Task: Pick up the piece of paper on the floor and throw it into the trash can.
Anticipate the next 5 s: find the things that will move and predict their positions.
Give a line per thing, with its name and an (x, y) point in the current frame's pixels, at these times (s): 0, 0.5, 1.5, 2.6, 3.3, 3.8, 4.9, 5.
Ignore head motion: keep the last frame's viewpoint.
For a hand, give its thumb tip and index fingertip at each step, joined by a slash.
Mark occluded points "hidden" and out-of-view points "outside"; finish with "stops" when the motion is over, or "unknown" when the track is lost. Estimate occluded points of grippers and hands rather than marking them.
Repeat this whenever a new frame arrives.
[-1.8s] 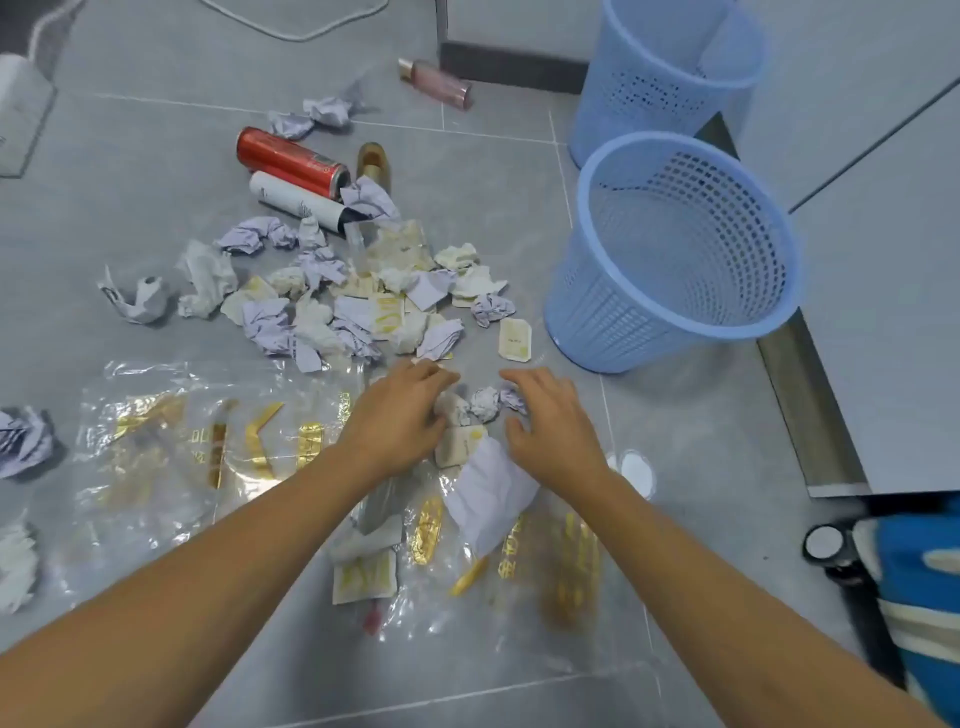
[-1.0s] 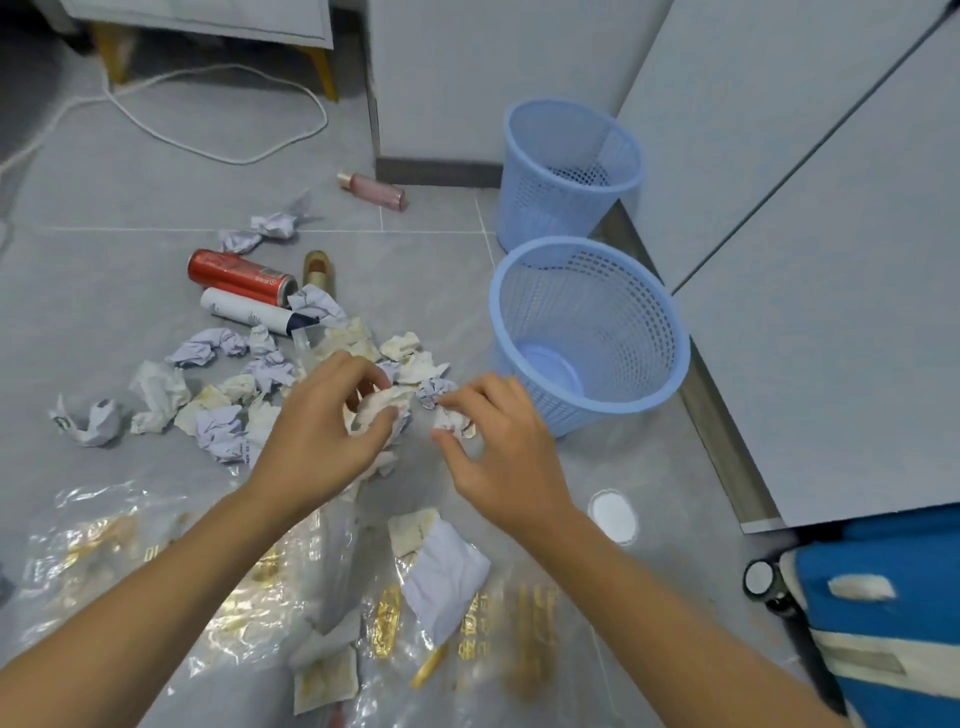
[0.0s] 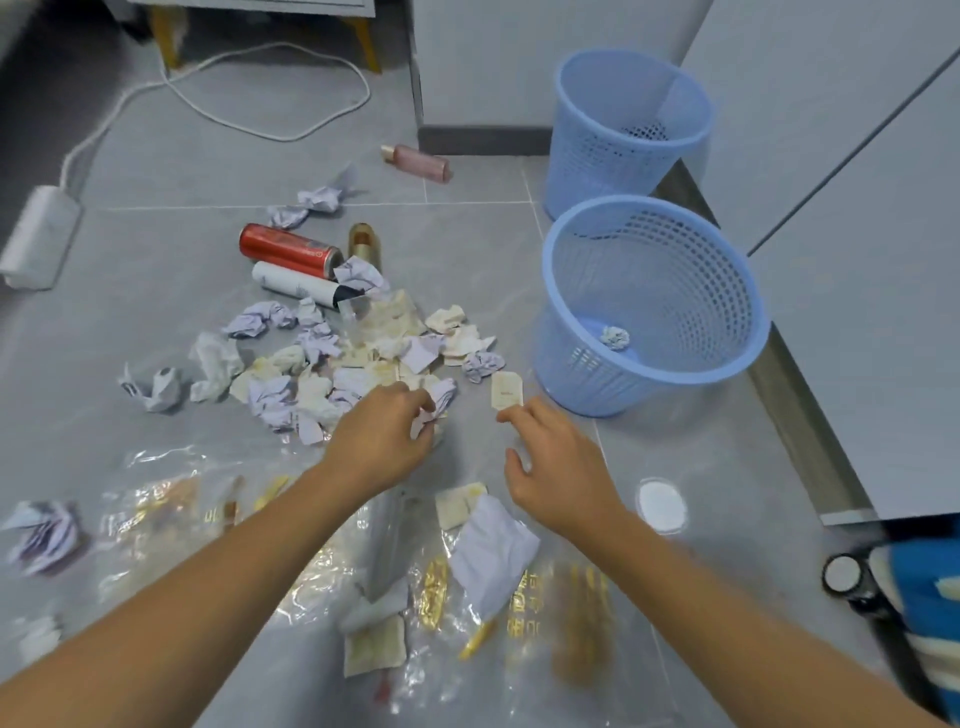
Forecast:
small crumpled lavender paper: (527, 470) (529, 479) (645, 333) hidden hidden hidden hidden hidden
crumpled white tissue: (422, 442) (421, 447) (613, 334) hidden hidden hidden hidden hidden
yellowish square paper piece: (459, 503) (459, 503) (459, 503) (461, 492) (615, 196) hidden hidden hidden
small cream rectangular paper: (507, 390) (507, 390) (507, 390) (497, 418) (640, 265) hidden hidden hidden
yellow-stained square paper: (375, 645) (375, 645) (375, 645) (375, 645) (375, 645) (375, 645) (386, 643) (386, 627)
white tissue strip: (375, 606) (375, 606) (375, 606) (375, 606) (375, 606) (375, 606) (361, 602) (369, 584)
left hand: (428, 422)/(430, 409) (408, 465)/(422, 438) (596, 269)/(603, 242) (452, 492)/(449, 494) (601, 211)/(594, 219) (499, 363)/(500, 359) (364, 663)/(360, 657) (369, 649)/(356, 660)
right hand: (513, 453)/(502, 421) (533, 479)/(523, 464) (650, 275)/(659, 259) (504, 433)/(500, 411) (649, 291)/(659, 297) (550, 357)/(550, 346) (404, 603)/(394, 601) (414, 583)/(404, 582)

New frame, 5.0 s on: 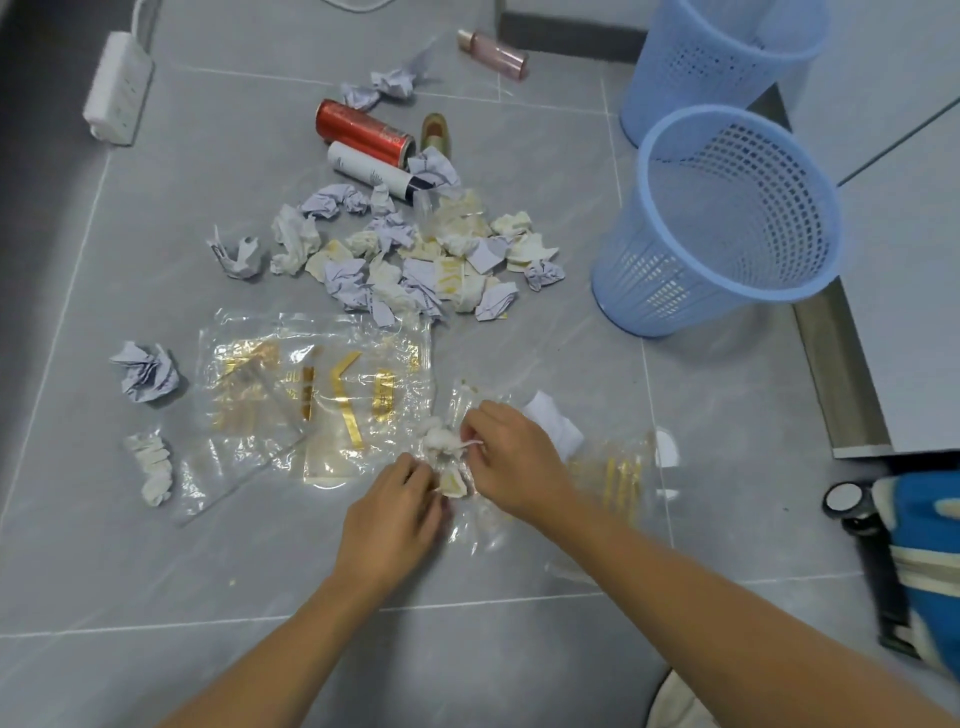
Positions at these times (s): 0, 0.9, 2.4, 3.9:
white tissue strip: (441, 443) (714, 247) hidden hidden
large white paper piece: (554, 423) (554, 423) (566, 355) (681, 251)
transparent plastic bag with gold print: (593, 488) (593, 488) (593, 488) (542, 491)
left hand: (437, 495)/(426, 502) (710, 167)/(686, 167) (529, 282)/(530, 258) (508, 533)/(504, 504)
right hand: (480, 447)/(472, 444) (780, 220)/(779, 197) (571, 368)/(586, 347) (567, 447)/(555, 404)

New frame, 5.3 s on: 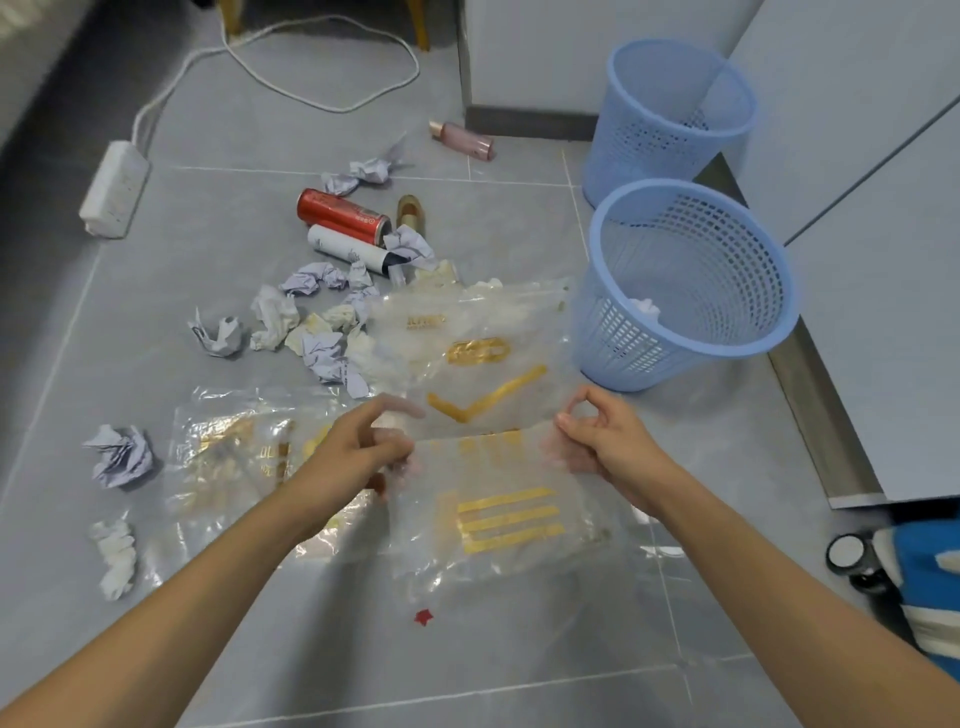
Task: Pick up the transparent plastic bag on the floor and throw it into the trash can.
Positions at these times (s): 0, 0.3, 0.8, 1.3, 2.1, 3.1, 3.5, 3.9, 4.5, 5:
transparent plastic bag with gold print: (487, 435) (472, 475) (449, 490) (436, 396) (462, 399) (676, 309) (657, 325) (664, 326) hidden hidden
left hand: (409, 442)/(424, 420) (363, 420)/(401, 419) (418, 400)/(428, 355) (397, 397)/(397, 388) (409, 380)/(419, 366) (627, 307)/(649, 280) (606, 329)/(620, 321) (630, 321)/(627, 318) (558, 305)/(547, 258) (266, 474)/(256, 457)
right hand: (558, 419)/(560, 418) (571, 426)/(534, 419) (491, 468)/(483, 450) (488, 393)/(478, 384) (507, 396)/(503, 353) (687, 333)/(690, 312) (661, 366)/(641, 342) (667, 333)/(648, 321) (611, 286)/(605, 267) (377, 473)/(389, 426)

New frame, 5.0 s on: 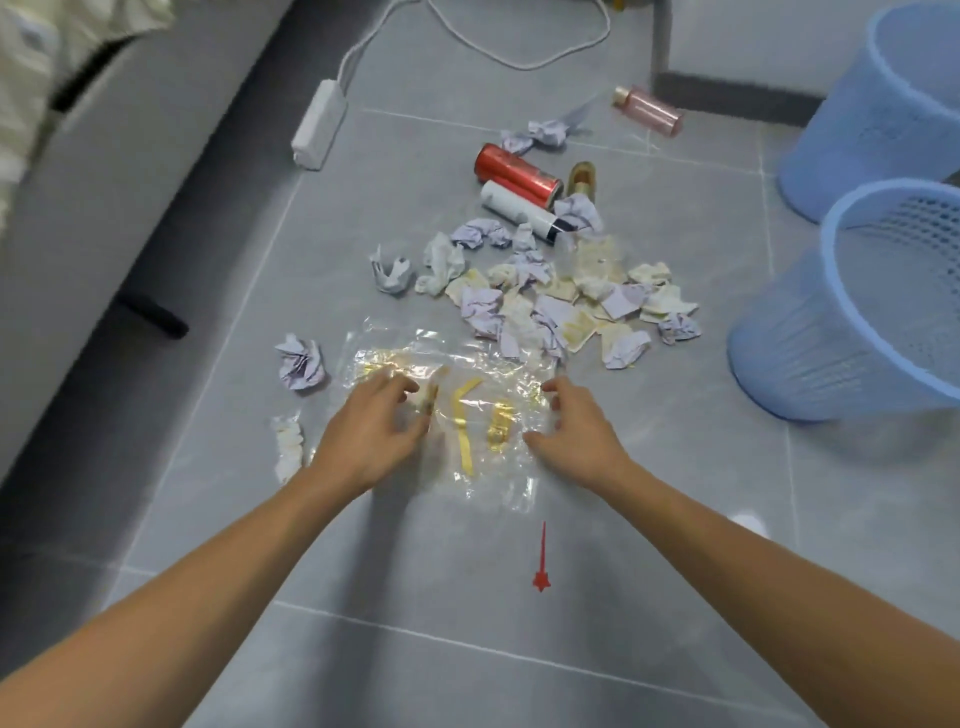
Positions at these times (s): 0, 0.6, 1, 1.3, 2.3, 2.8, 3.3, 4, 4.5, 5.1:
transparent plastic bag with gold print: (446, 416) (457, 421) (458, 461) (497, 452) (537, 354) (526, 429) (567, 352) (548, 374) (708, 286) (951, 307)
left hand: (431, 409)/(418, 392) (429, 459)/(434, 393) (426, 483)/(447, 429) (428, 450)/(423, 406) (453, 354)/(474, 338) (501, 370)/(498, 330) (524, 348)/(513, 352) (484, 323)/(524, 325) (654, 266)/(666, 240) (908, 310)/(936, 254)
right hand: (525, 434)/(540, 391) (561, 409)/(571, 386) (502, 419)/(508, 421) (564, 432)/(558, 424) (630, 376)/(603, 355) (589, 413)/(580, 384) (595, 345)/(593, 338) (640, 330)/(598, 340) (761, 292)/(765, 257) outside

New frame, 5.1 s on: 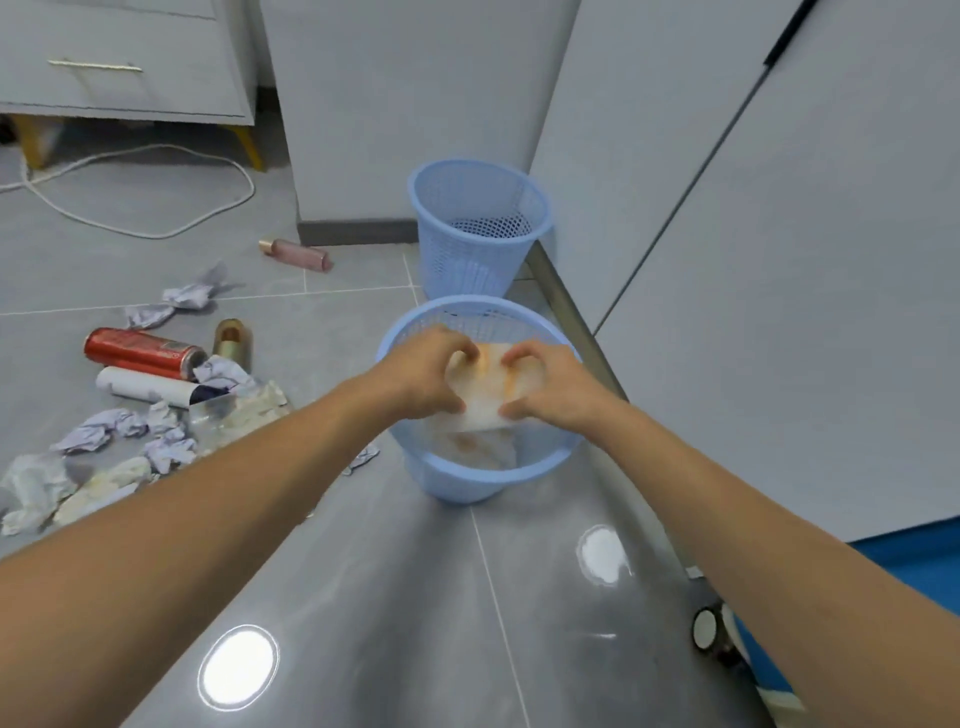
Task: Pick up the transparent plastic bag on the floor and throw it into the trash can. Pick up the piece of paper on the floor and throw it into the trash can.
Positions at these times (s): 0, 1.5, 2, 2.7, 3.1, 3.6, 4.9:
transparent plastic bag with gold print: (483, 398) (469, 383) stops
crumpled lavender paper scrap: (87, 597) (87, 597) (87, 597) (138, 523) (426, 365) hidden hidden
crumpled white paper scrap: (155, 577) (155, 577) (155, 577) (265, 484) (501, 359) (510, 423) (510, 423)
left hand: (460, 408)/(472, 354) (166, 413)/(182, 386) (65, 646)/(78, 590) (154, 529)/(152, 500) (431, 382)/(429, 339) (262, 472)/(265, 446) (83, 700)/(95, 662)
right hand: (502, 415)/(503, 365) (249, 394)/(229, 378) (167, 608)/(145, 566) (226, 502)/(220, 488) (480, 363)/(476, 357) (329, 462)/(327, 443) outside

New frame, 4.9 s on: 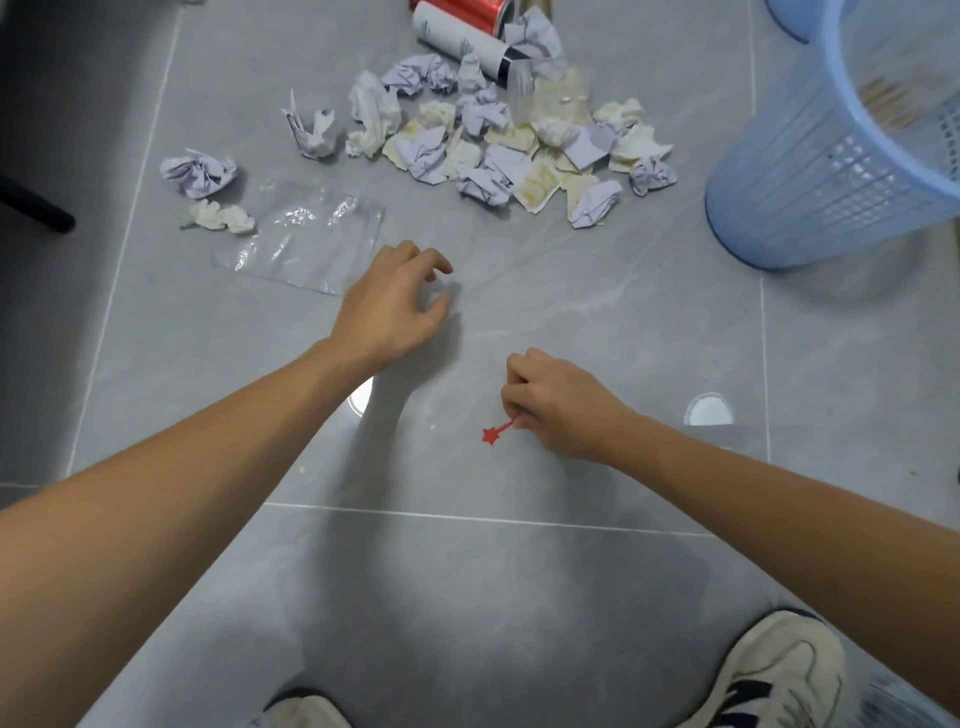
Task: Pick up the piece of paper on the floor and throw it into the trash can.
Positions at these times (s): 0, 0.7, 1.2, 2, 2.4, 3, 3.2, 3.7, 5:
red star-tipped pick: (498, 431) (596, 246) outside hidden hidden hidden hidden hidden hidden
crumpled lavender lined paper: (486, 183) (511, 181) outside (891, 128) stops
yellow-stained square paper: (537, 183) (537, 183) (537, 183) (537, 183) (553, 187) (542, 201) (615, 166) (926, 19) (839, 143)
folded lavender paper scrap: (594, 203) (594, 203) (594, 203) (594, 203) (587, 209) (606, 204) (636, 170) outside (929, 134)
crumpled lavender paper ball: (653, 176) (653, 176) (653, 176) (653, 176) (653, 176) (653, 176) hidden hidden (624, 230)
left hand: (444, 292)/(447, 270) (519, 183)/(515, 178) outside (523, 101)/(528, 82) (564, 183)/(569, 156) (535, 202)/(551, 198) (597, 147)/(610, 145) outside (576, 243)/(580, 237)
right hand: (525, 416)/(524, 415) (628, 247)/(634, 251) outside (629, 139)/(620, 113) (595, 224)/(590, 184) (635, 200)/(626, 189) (670, 157)/(658, 142) outside (634, 226)/(639, 204)

